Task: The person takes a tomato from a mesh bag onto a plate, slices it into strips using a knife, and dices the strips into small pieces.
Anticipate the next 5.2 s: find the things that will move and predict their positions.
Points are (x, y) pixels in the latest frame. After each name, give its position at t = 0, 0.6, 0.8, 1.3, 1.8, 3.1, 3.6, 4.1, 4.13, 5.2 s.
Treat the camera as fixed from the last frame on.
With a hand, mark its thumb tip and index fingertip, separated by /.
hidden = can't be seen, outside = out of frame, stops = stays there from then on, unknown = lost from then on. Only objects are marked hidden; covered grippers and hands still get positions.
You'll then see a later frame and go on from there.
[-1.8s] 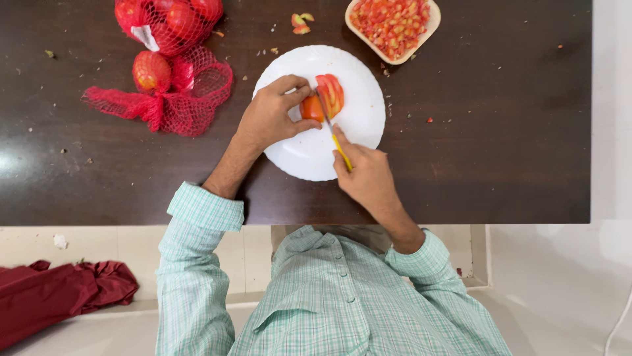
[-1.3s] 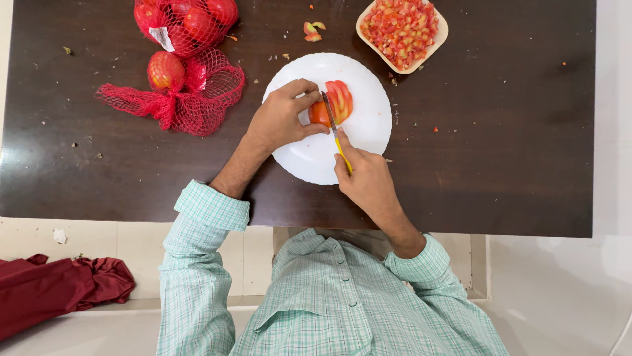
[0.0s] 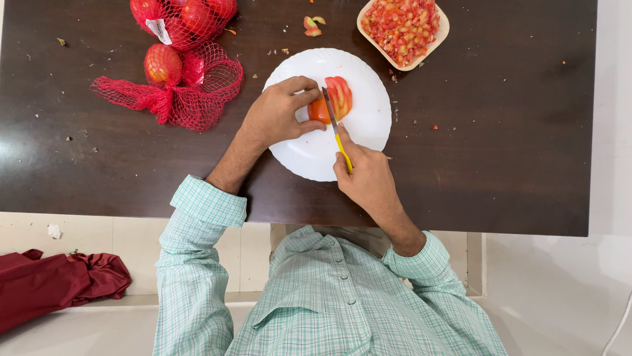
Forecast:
yellow-handled knife: (336, 130) (330, 115) (329, 110) (332, 137) (332, 125) (333, 126) (332, 120) (329, 112) (328, 112) (346, 157)
right hand: (338, 156)/(338, 125) (334, 150)/(333, 119) (335, 150)/(334, 116) (337, 177)/(338, 142) (336, 160)/(336, 128) (338, 159)/(339, 128) (334, 157)/(336, 127) (335, 147)/(332, 113) (335, 148)/(332, 114) (355, 190)/(349, 158)

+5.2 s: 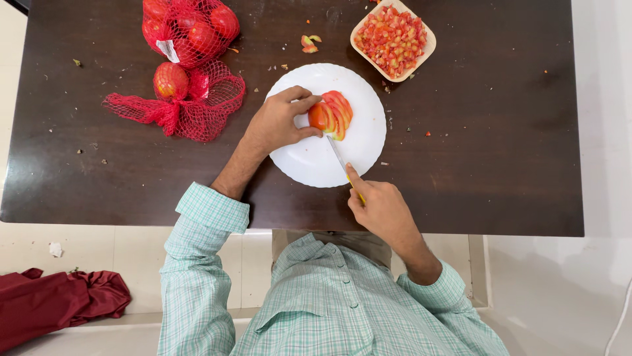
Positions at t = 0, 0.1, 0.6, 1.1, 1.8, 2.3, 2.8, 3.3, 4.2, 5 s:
yellow-handled knife: (343, 164) (342, 163) (344, 154) (334, 147) (332, 139) (329, 135) (328, 129) (325, 129) (334, 146) (330, 139)
right hand: (352, 195)/(346, 164) (350, 192)/(344, 162) (350, 182)/(348, 155) (336, 172)/(336, 142) (335, 163)/(334, 135) (333, 164)/(334, 136) (332, 165)/(332, 134) (328, 171)/(330, 136) (337, 177)/(338, 147) (331, 162)/(331, 133)

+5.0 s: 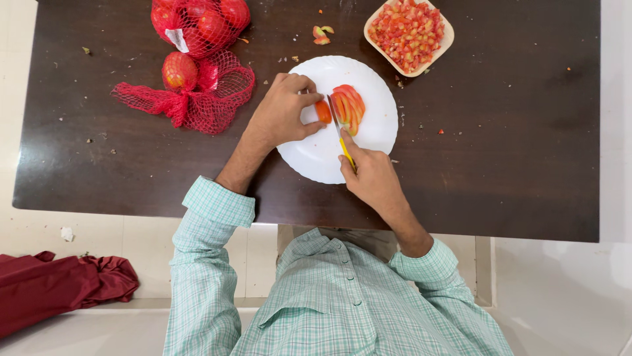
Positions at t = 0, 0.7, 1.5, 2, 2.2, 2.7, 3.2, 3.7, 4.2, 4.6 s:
yellow-handled knife: (340, 134) (336, 128) (332, 119) (334, 113) (336, 135) (345, 136) (340, 130) (333, 122) (333, 130) (338, 129)
right hand: (340, 159)/(341, 128) (337, 150)/(338, 120) (333, 142)/(336, 114) (335, 149)/(338, 119) (341, 174)/(343, 141) (345, 164)/(348, 134) (343, 155)/(344, 125) (336, 148)/(337, 118) (337, 164)/(339, 133) (341, 168)/(343, 136)

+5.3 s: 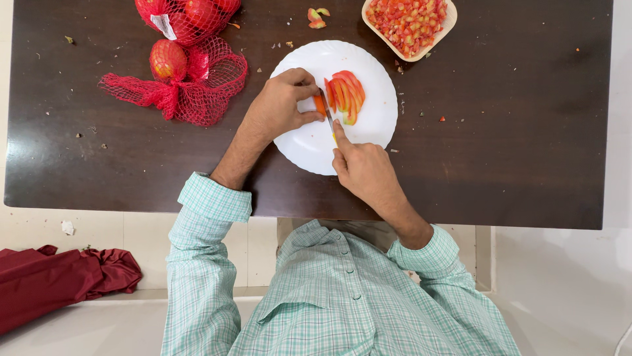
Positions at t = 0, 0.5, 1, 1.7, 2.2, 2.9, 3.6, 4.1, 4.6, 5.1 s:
yellow-handled knife: (331, 123) (327, 106) (332, 134) (344, 138) (333, 131) (327, 115) stops
right hand: (336, 154)/(336, 123) (333, 141)/(332, 107) (339, 175)/(340, 139) (349, 174)/(348, 143) (337, 161)/(337, 128) (333, 150)/(334, 119) (334, 146)/(334, 115) (339, 151)/(339, 119) (339, 151)/(338, 121) (337, 144)/(336, 112)

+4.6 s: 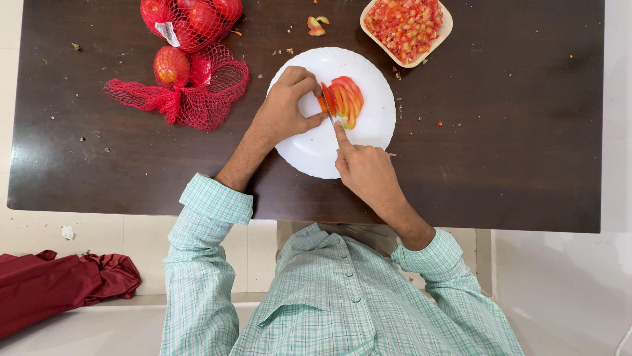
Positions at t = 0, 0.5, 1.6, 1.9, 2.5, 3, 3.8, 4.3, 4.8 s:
yellow-handled knife: (333, 121) (330, 117) (329, 108) (330, 123) (337, 124) (337, 114) (334, 112) (333, 108) (332, 104)
right hand: (339, 155)/(338, 125) (337, 148)/(336, 117) (338, 147)/(336, 111) (331, 145)/(334, 114) (338, 148)/(340, 120) (340, 145)/(342, 116) (338, 148)/(339, 116) (341, 146)/(341, 114) (340, 138)/(339, 102)

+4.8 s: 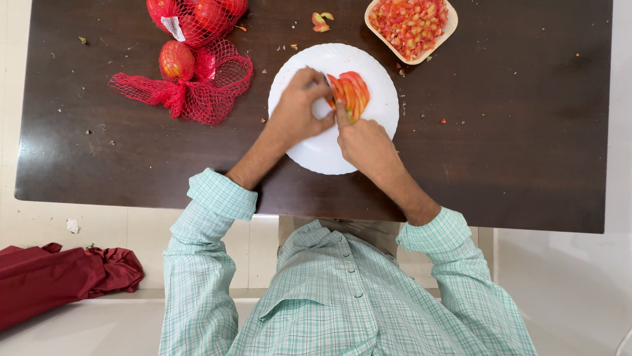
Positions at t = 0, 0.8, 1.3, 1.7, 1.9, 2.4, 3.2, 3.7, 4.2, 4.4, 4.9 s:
yellow-handled knife: (336, 100) (360, 122) (372, 86) (375, 88) (372, 89) (384, 92) (374, 98) (370, 103) (370, 110) (370, 111) (365, 113)
sliced tomato half: (348, 96) (345, 94) (341, 99) (341, 99) (341, 99) (347, 101) (337, 96) (337, 90) (333, 91) stops
left hand: (332, 115)/(329, 98) (316, 92)/(326, 79) (440, 256)/(491, 237) (511, 262)/(545, 252) (494, 225)/(529, 207) (363, 131)/(368, 74) (335, 111)/(347, 82) (347, 107)/(350, 67) (333, 103)/(348, 46) (341, 97)/(350, 71) (342, 99)/(343, 85)
right hand: (344, 134)/(343, 98) (363, 151)/(362, 117) (373, 115)/(375, 80) (375, 114)/(377, 83) (372, 116)/(375, 81) (385, 114)/(388, 84) (377, 123)/(376, 91) (374, 127)/(372, 95) (376, 135)/(370, 103) (376, 135)/(370, 103) (372, 135)/(365, 106)

